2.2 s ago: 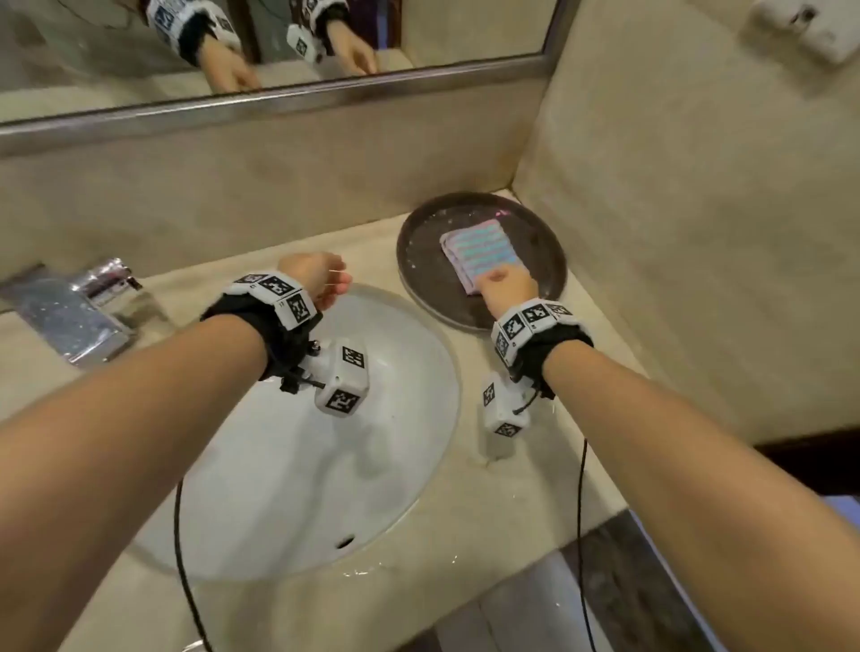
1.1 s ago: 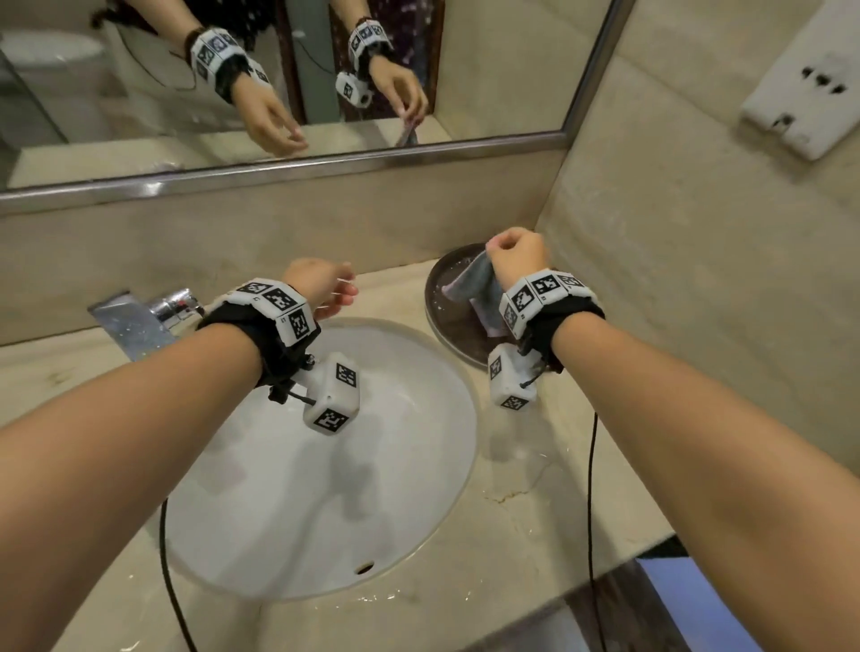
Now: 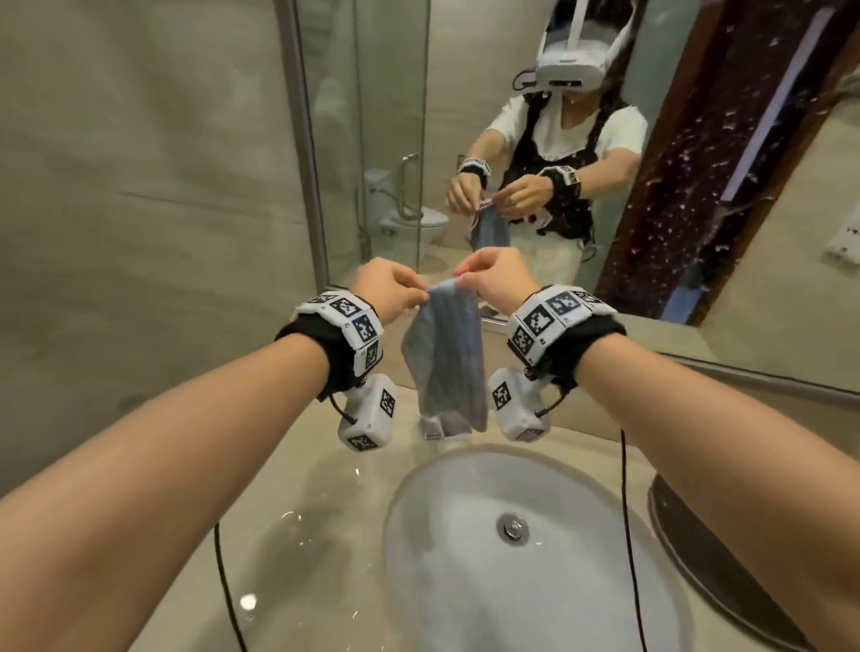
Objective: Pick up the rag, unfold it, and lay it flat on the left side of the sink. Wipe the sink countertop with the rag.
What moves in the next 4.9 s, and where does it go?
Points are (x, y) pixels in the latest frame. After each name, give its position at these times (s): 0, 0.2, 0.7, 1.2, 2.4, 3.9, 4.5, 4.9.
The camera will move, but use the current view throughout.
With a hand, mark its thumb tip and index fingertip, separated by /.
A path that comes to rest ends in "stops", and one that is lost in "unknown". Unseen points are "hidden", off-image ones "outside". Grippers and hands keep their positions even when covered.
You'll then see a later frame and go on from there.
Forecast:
blue and pink striped rag: (446, 352) (377, 353) (329, 394) (299, 389) (347, 433) (347, 422) (302, 493) (272, 543)
left hand: (427, 299)/(427, 294) (362, 297)/(367, 298) (273, 308)/(272, 308) (272, 364)/(267, 363) (317, 443)/(330, 429) (322, 440)/(336, 422) (271, 530)/(281, 498) (237, 585)/(249, 553)
right hand: (455, 285)/(452, 280) (386, 303)/(409, 306) (335, 367)/(354, 358) (365, 381)/(375, 376) (376, 455)/(381, 429) (374, 448)/(382, 424) (344, 516)/(349, 483) (324, 560)/(326, 521)

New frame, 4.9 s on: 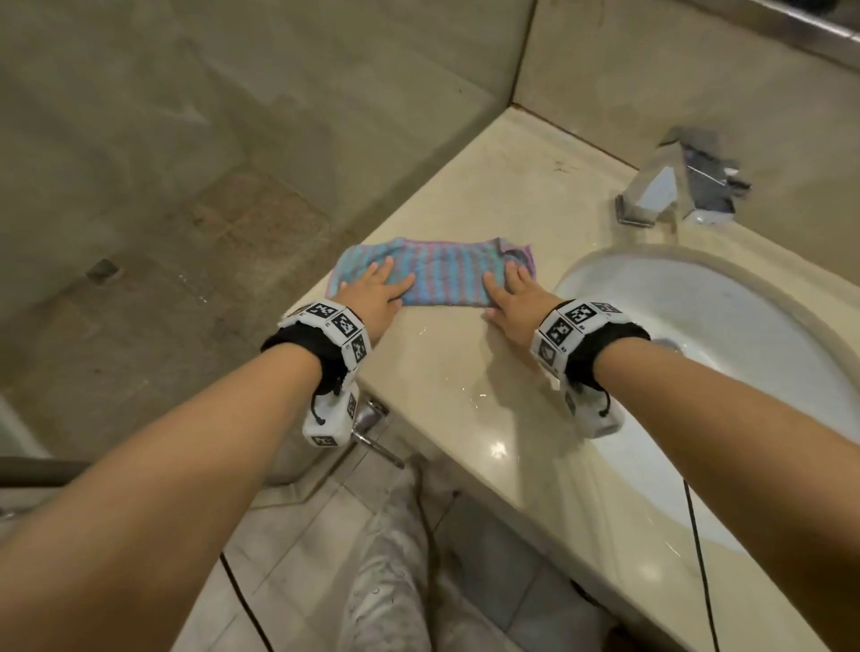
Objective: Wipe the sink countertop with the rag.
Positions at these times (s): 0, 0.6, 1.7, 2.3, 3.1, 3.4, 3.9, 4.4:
blue and pink striped rag: (435, 272) (389, 298) (444, 352) (550, 462) outside outside outside outside
left hand: (399, 296)/(409, 274) (346, 328)/(357, 301) (406, 381)/(410, 336) (522, 498)/(509, 449) outside/(801, 623) outside outside outside
right hand: (487, 305)/(491, 271) (434, 318)/(442, 293) (424, 397)/(479, 323) (547, 514)/(595, 430) outside outside outside outside

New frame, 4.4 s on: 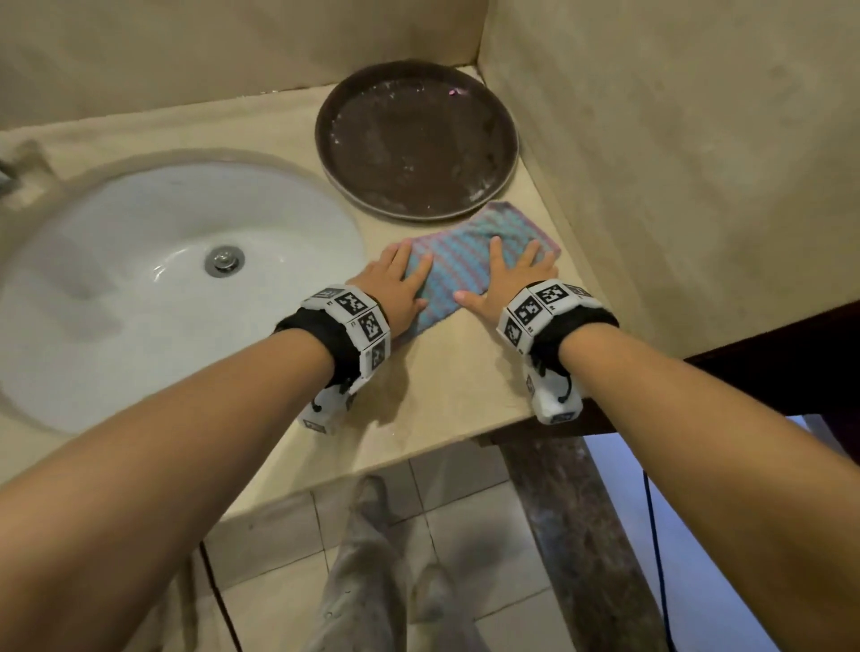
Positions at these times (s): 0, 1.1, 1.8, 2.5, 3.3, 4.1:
blue and pink striped rag: (466, 259) (461, 249) (458, 349) (371, 397) (261, 300) (229, 119)
left hand: (425, 296)/(424, 250) (413, 285)/(420, 265) (403, 400)/(420, 365) (304, 448)/(321, 410) (166, 278)/(200, 270) (203, 149)/(194, 121)
right hand: (452, 293)/(497, 237) (466, 281)/(512, 220) (468, 386)/(514, 312) (388, 429)/(436, 420) (333, 286)/(337, 286) (275, 134)/(279, 112)

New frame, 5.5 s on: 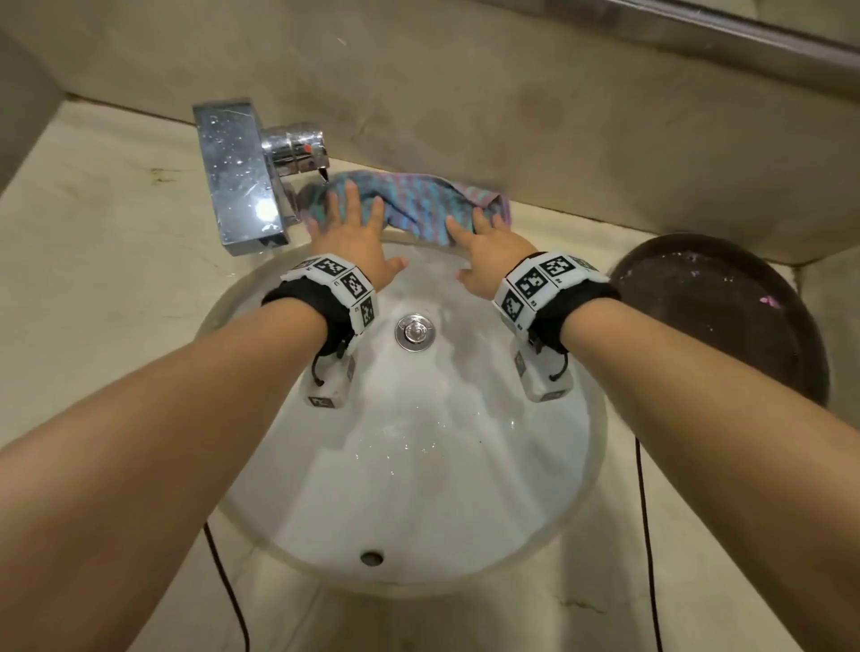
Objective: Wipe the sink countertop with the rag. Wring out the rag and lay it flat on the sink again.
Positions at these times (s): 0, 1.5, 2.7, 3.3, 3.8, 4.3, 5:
blue and pink striped rag: (407, 206) (534, 236) (380, 178) (408, 184) (398, 205) (405, 195) (411, 228)
left hand: (407, 257)/(378, 193) (502, 233)/(498, 235) (419, 227)/(427, 201) (392, 204)/(379, 226) (414, 224)/(402, 236) (408, 192)/(400, 199) (401, 253)/(383, 227)
right hand: (459, 270)/(449, 214) (626, 168)/(573, 156) (397, 155)/(383, 100) (440, 182)/(459, 99) (428, 193)/(413, 184) (434, 200)/(445, 115) (427, 246)/(446, 253)

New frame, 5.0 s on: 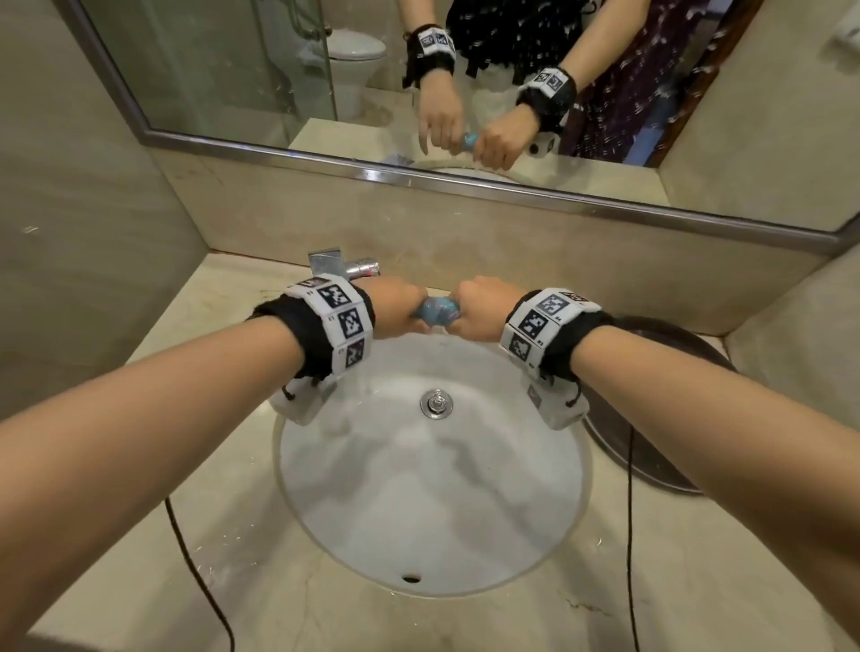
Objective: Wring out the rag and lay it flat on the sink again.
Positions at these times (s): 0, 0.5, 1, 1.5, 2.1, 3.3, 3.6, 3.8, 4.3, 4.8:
blue and pink striped rag: (437, 311) (440, 317) (440, 318) (369, 321) (202, 372) (134, 362) (88, 341) (92, 308) (161, 424) (163, 422)
left hand: (432, 324)/(420, 312) (417, 306)/(417, 300) (425, 332)/(417, 298) (343, 327)/(331, 336) (181, 354)/(202, 347) (107, 362)/(113, 315) (49, 318)/outside (42, 338)/(28, 313) (87, 429)/(85, 405) (130, 466)/(129, 449)
right hand: (447, 320)/(458, 324) (442, 337)/(462, 340) (451, 335)/(460, 313) (386, 316)/(389, 295) (186, 309)/(191, 327) (70, 299)/(25, 301) (138, 236)/(124, 239) (156, 266)/(145, 276) (215, 375)/(218, 355) (220, 408)/(242, 391)

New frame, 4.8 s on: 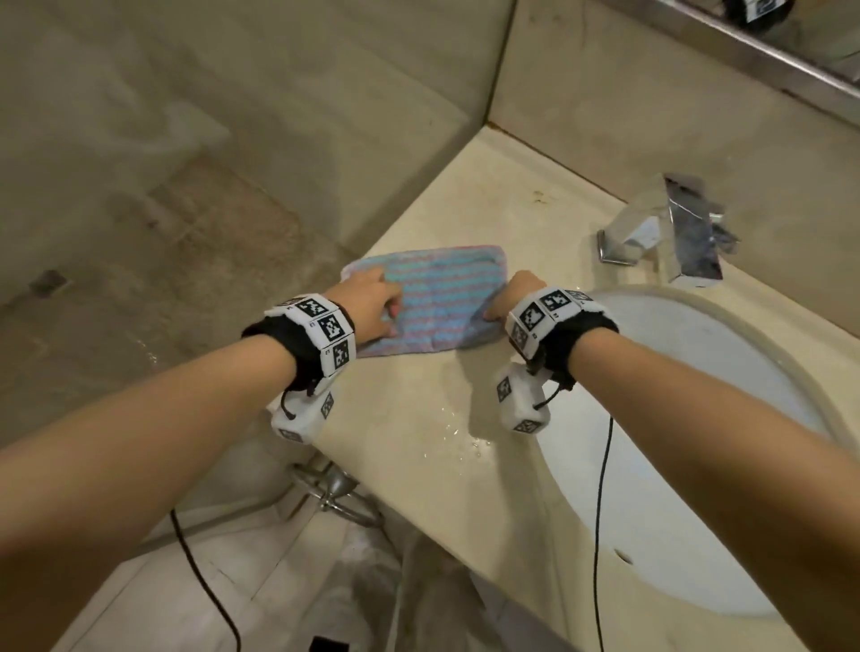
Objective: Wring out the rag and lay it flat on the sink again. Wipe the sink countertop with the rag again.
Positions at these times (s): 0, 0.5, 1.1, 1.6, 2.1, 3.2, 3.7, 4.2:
blue and pink striped rag: (430, 298) (385, 297) (413, 288) (517, 250) (512, 188) (536, 239) (499, 289) (464, 364)
left hand: (396, 329)/(394, 310) (347, 281)/(346, 280) (399, 311)/(400, 274) (499, 259)/(498, 239) (495, 198)/(492, 171) (508, 252)/(520, 222) (473, 311)/(485, 274) (439, 394)/(448, 347)
right hand: (488, 308)/(501, 297) (379, 282)/(383, 284) (439, 313)/(436, 270) (527, 282)/(543, 241) (525, 218)/(539, 184) (541, 272)/(567, 246) (509, 328)/(534, 290) (482, 405)/(501, 357)

